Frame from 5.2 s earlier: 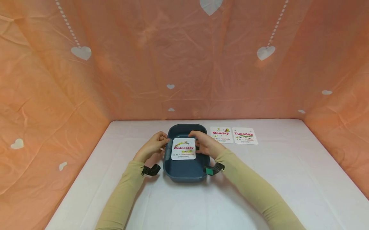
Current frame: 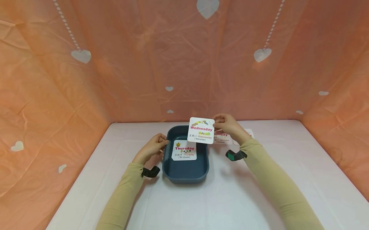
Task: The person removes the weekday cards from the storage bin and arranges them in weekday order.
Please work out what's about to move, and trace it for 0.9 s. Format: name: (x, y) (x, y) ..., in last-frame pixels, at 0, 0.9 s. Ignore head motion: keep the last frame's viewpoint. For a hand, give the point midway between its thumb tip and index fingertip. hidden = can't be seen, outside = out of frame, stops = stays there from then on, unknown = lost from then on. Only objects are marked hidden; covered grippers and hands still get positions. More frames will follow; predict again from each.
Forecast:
Wednesday card: (201, 130) (239, 130)
right hand: (211, 122) (248, 123)

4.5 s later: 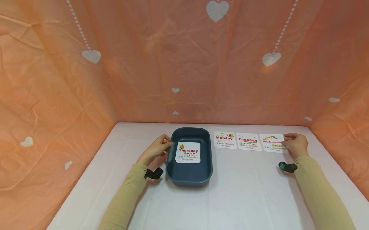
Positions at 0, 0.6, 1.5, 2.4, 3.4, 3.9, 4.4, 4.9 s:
right hand: (281, 140) (281, 140) (281, 135) (254, 122) (212, 129) (201, 137) (196, 140) (193, 141)

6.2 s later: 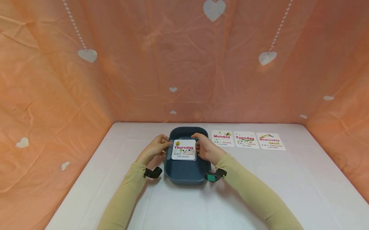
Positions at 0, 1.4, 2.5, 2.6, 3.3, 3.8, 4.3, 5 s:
Thursday card: (184, 149) (183, 146) (186, 140) (187, 140) (189, 140) (190, 138) (195, 134) (217, 138)
right hand: (192, 140) (189, 140) (192, 141) (193, 141) (197, 140) (198, 139) (204, 136) (227, 142)

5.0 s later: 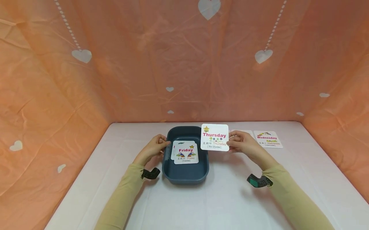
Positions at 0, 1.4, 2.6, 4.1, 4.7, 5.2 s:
Thursday card: (214, 137) (225, 155) stops
right hand: (225, 141) (234, 157) (232, 159) stops

